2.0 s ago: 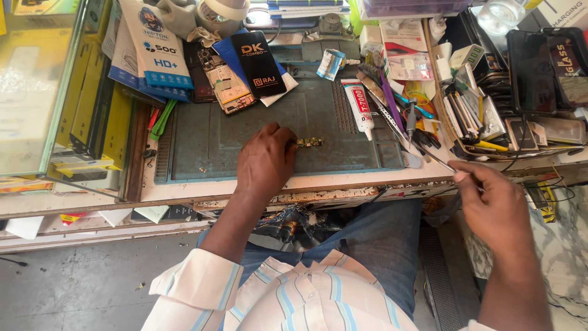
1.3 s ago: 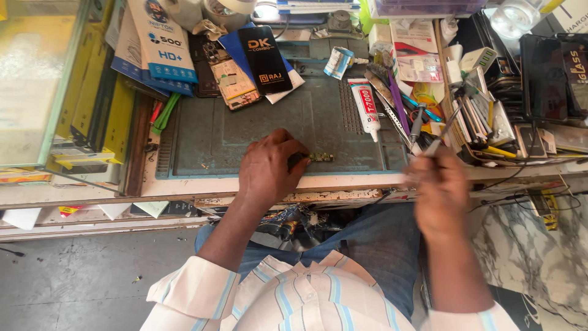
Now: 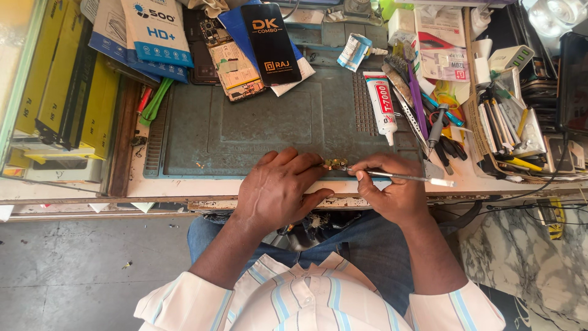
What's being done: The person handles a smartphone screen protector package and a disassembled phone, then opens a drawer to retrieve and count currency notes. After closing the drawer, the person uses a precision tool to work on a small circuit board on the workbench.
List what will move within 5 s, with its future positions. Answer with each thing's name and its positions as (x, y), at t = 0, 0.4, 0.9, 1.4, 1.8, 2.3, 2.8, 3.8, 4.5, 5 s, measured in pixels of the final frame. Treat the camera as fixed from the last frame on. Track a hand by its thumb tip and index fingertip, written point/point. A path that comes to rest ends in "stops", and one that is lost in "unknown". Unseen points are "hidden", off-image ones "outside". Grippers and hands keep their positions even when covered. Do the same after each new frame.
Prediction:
thin metal precision knife: (397, 176) (400, 172) (398, 177) (398, 174) (392, 181) (389, 184) (389, 185) (388, 182) (388, 172) (383, 174)
left hand: (329, 193)/(322, 170) (328, 187)/(320, 171) (326, 187)/(318, 172) (326, 185)/(319, 167) (325, 183)/(312, 173) stops
right hand: (358, 173)/(357, 170) (358, 171)/(357, 169) (358, 172)/(357, 170) (358, 172)/(356, 170) (349, 174)/(349, 169) (345, 175)/(346, 170) (345, 176)/(346, 170) (348, 174)/(346, 169) (351, 169)/(347, 163) (345, 168)/(342, 160)

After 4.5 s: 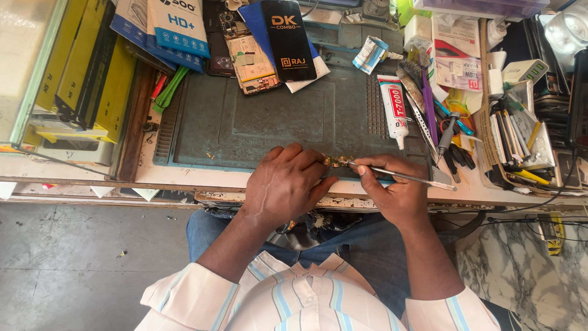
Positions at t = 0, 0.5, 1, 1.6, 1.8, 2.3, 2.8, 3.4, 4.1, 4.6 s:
thin metal precision knife: (399, 175) (394, 176) (392, 175) (412, 166) (412, 167) (403, 177) (407, 176) (415, 168) (411, 177) (415, 169)
left hand: (334, 180)/(319, 174) (334, 180)/(320, 173) (333, 180)/(321, 172) (335, 180)/(331, 163) stops
right hand: (361, 169)/(359, 163) (356, 167)/(354, 159) (356, 169)/(354, 161) (382, 158)/(376, 151) (370, 160)/(369, 153) (366, 170)/(361, 161) (367, 170)/(364, 161) (367, 164)/(365, 160) (366, 170)/(364, 168) (369, 163)/(369, 162)

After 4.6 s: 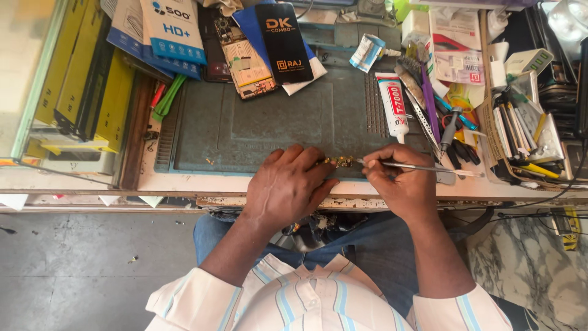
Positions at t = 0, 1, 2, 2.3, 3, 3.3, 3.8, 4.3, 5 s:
thin metal precision knife: (416, 167) (408, 175) (404, 199) (397, 206) (399, 208) (396, 206) (395, 208) (380, 210) (386, 209)
right hand: (369, 163)/(369, 162) (367, 166)/(364, 158) (359, 178)/(363, 173) (357, 177)/(363, 173) (360, 176)/(364, 174) (358, 177)/(365, 174) stops

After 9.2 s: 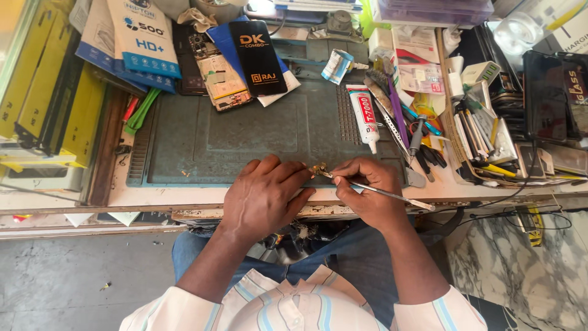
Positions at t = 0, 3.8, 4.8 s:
left hand: (311, 191)/(306, 175) (307, 158)/(302, 155) (320, 183)/(322, 158)

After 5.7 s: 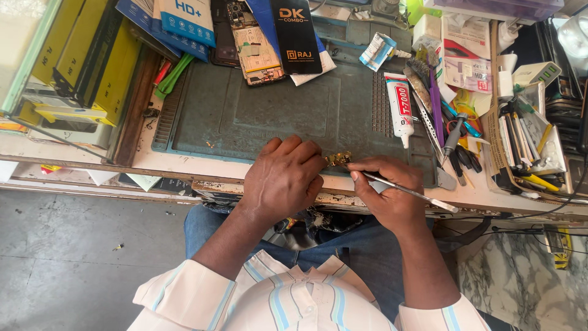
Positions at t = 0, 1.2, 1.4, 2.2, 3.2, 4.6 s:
thin metal precision knife: (400, 187) (401, 189) (404, 189) (406, 190) (388, 174) (409, 173)
right hand: (355, 174)/(354, 165) (357, 175)/(356, 166) (356, 173)/(355, 164) (362, 176)/(361, 168) (345, 166)/(347, 149) (369, 153)/(363, 139)

